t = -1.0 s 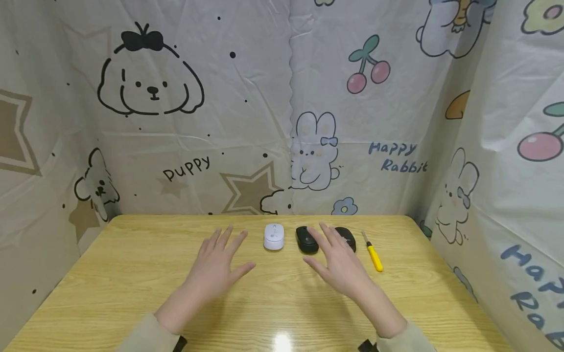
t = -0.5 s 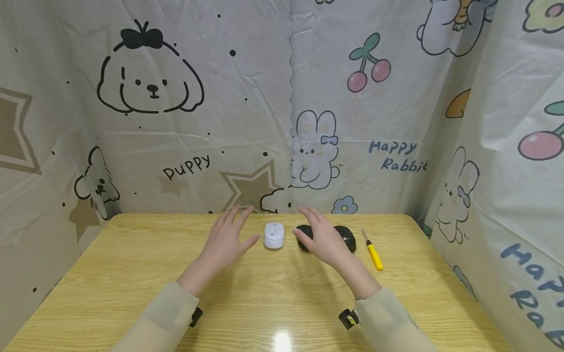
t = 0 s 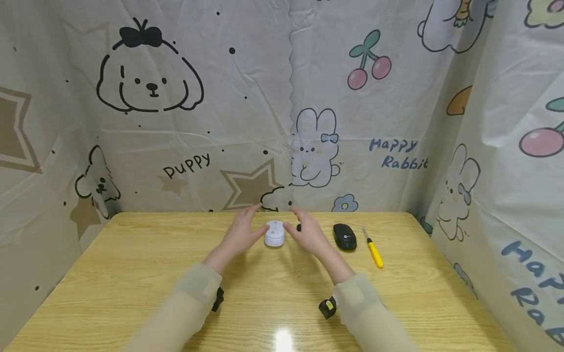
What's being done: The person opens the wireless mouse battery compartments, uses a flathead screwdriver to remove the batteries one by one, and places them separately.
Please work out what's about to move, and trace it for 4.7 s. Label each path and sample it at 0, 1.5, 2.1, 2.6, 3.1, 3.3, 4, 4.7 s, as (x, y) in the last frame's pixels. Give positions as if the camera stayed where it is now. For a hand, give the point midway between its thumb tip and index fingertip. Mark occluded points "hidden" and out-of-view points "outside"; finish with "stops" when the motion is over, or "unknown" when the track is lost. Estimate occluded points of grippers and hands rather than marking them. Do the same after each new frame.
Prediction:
white wireless mouse: (275, 234) (274, 234) (276, 232) (279, 224) (280, 219) (280, 217) (280, 221) (281, 242)
left hand: (265, 214) (266, 229) (270, 228) (273, 220) (272, 216) (272, 214) (271, 217) (271, 238)
right hand: (286, 215) (278, 230) (281, 229) (285, 222) (287, 216) (287, 214) (287, 218) (289, 239)

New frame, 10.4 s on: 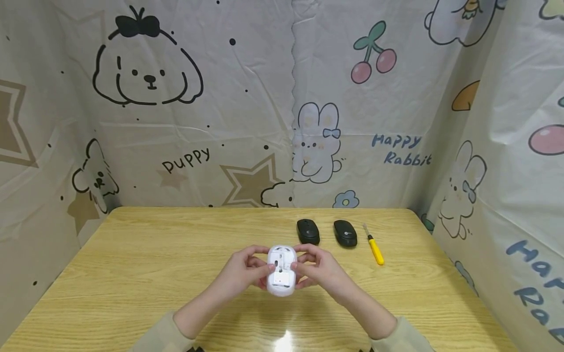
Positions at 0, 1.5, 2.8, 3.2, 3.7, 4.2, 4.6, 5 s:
white wireless mouse: (281, 271) (283, 290) (284, 266) (282, 267) stops
white battery cover: (286, 253) (294, 274) (299, 263) (297, 267) (295, 271) (296, 267) stops
left hand: (274, 256) (278, 273) (281, 264) (280, 265) stops

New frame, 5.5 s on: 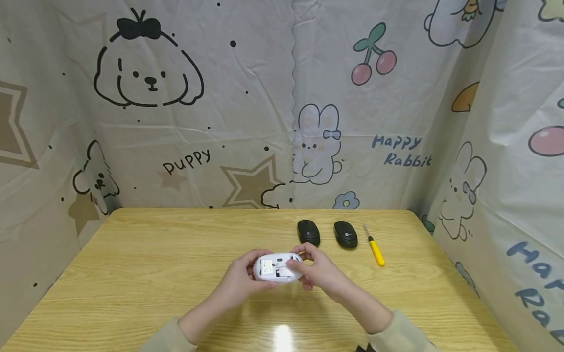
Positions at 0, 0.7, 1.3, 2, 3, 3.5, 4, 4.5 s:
white wireless mouse: (278, 268) (276, 269) (269, 268) (265, 269) (267, 270) (267, 269) (267, 265) (261, 263)
white battery cover: (294, 269) (296, 271) (306, 269) (315, 261) stops
dark blue battery: hidden hidden (278, 273) (273, 274) (275, 275) (276, 274) (275, 269) (269, 265)
left hand: (274, 265) (272, 268) (267, 267) (263, 267) (265, 269) (266, 267) (264, 264) (259, 262)
right hand: (289, 257) (295, 259) (306, 253) (316, 247) (316, 250) (317, 250) (322, 246) (340, 240)

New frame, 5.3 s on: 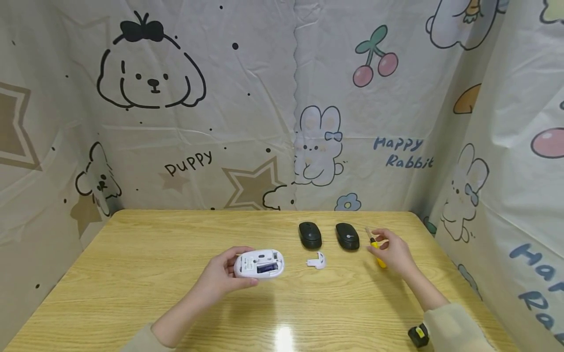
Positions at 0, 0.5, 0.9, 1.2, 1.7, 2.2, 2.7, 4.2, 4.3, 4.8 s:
yellow-handled screwdriver: (375, 249) (376, 249) (376, 249) (375, 249) (378, 245) (382, 242) (384, 233) (367, 216) (364, 217) (351, 226)
left hand: (257, 263) (257, 264) (257, 264) (257, 264) (257, 263) (257, 263) (256, 262) (256, 257) (257, 256) (260, 252)
right hand: (367, 238) (372, 244) (372, 246) (373, 246) (378, 246) (383, 241) (386, 232) (368, 216) (367, 218) (353, 227)

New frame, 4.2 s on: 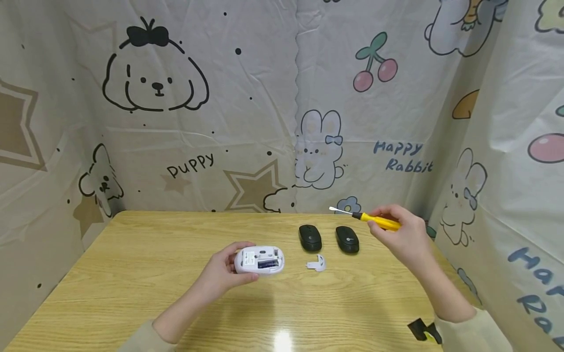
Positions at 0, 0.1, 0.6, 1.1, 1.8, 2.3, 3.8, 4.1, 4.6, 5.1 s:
white wireless mouse: (259, 260) (260, 259) (262, 255) (266, 256) (267, 258) (266, 260) (269, 266) (268, 264) (268, 260) (268, 258)
yellow-handled screwdriver: (367, 218) (364, 219) (351, 228) (338, 242) (327, 257) (322, 261) stops
dark blue battery: (268, 263) (269, 263) (272, 259) (275, 261) (276, 263) (276, 267) (278, 272) (276, 269) (276, 262) (276, 261)
left hand: (257, 258) (258, 257) (261, 253) (264, 254) (266, 256) (266, 258) (268, 264) (266, 263) (265, 258) (265, 257)
right hand: (368, 218) (366, 220) (353, 229) (340, 243) (327, 256) (323, 259) stops

